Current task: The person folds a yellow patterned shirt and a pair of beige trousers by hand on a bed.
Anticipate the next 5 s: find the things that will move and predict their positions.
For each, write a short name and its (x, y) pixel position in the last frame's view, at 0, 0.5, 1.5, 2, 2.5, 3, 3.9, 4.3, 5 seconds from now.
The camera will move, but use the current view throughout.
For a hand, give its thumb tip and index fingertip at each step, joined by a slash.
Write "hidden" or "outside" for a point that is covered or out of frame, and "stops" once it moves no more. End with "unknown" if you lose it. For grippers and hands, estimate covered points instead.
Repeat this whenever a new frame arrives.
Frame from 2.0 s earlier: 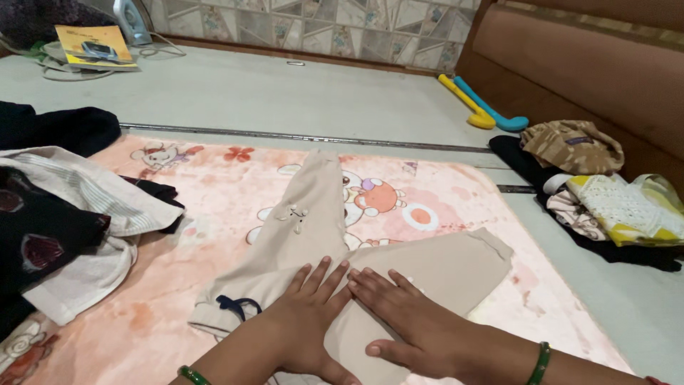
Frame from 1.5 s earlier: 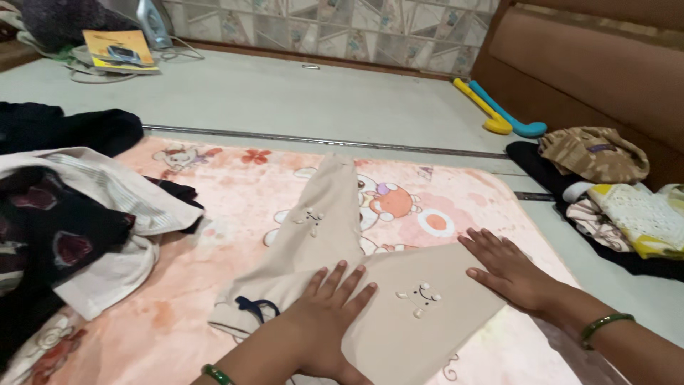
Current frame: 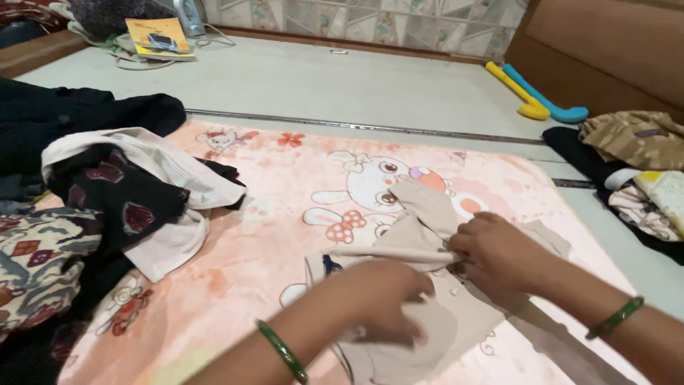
beige trousers: (433, 276) (442, 284) (458, 278) (444, 275) (434, 278) (443, 289) (440, 286) (433, 287) (478, 257)
left hand: (415, 344)/(424, 297) (328, 266)/(319, 256) (370, 306)/(375, 283) (385, 342)/(390, 320) (370, 347)/(383, 328) (377, 360)/(380, 353) (346, 359)/(344, 360) (369, 347)/(378, 283) (391, 366)/(428, 328)
right hand: (463, 271)/(457, 258) (477, 269)/(465, 252) (489, 265)/(488, 251) (466, 253)/(475, 254) (439, 217)/(441, 209) (547, 245)/(547, 249) (558, 238)/(570, 247) (555, 239)/(580, 220) (472, 328)/(440, 277)

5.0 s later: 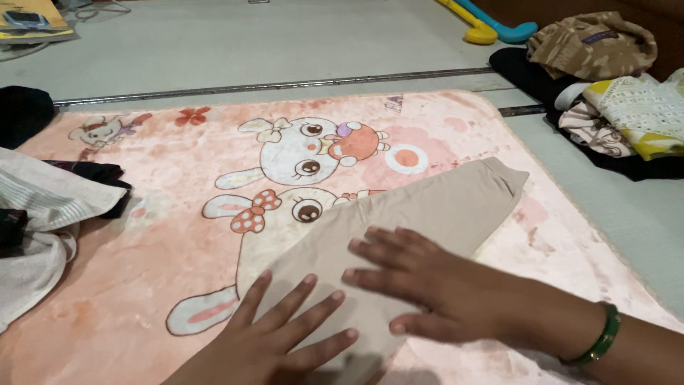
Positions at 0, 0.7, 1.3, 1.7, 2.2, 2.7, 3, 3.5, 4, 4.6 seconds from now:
beige trousers: (390, 241) (390, 241) (390, 241) (390, 241) (382, 263) (376, 261) (382, 265) (304, 343) (309, 339) (314, 325)
left hand: (317, 377)/(349, 328) (280, 328)/(298, 282) (279, 334)/(292, 284) (275, 348)/(296, 281) (323, 368)/(324, 289) (325, 381)/(353, 346) (322, 367)/(352, 326) (285, 315)/(285, 306) (269, 343)/(268, 317) (269, 335)/(248, 331)
right hand: (391, 323)/(354, 268) (386, 344)/(342, 294) (349, 330)/(321, 259) (443, 206)/(431, 170) (472, 192)/(487, 166) (487, 186)/(499, 180) (474, 175)/(486, 156) outside (352, 320)/(349, 300) (358, 383)/(347, 362)

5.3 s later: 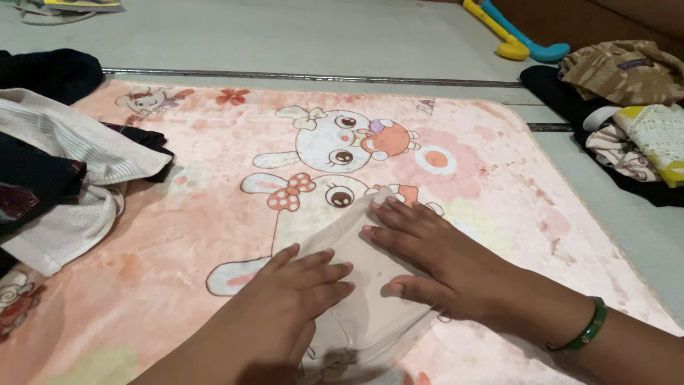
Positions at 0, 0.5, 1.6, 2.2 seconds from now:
beige trousers: (366, 287) (366, 287) (394, 264) outside
left hand: (301, 316)/(349, 285) (299, 322)/(343, 297) (346, 262)/(288, 247) (655, 89)/(624, 106)
right hand: (389, 291)/(369, 231) (388, 310)/(365, 234) (479, 231)/(466, 216) outside

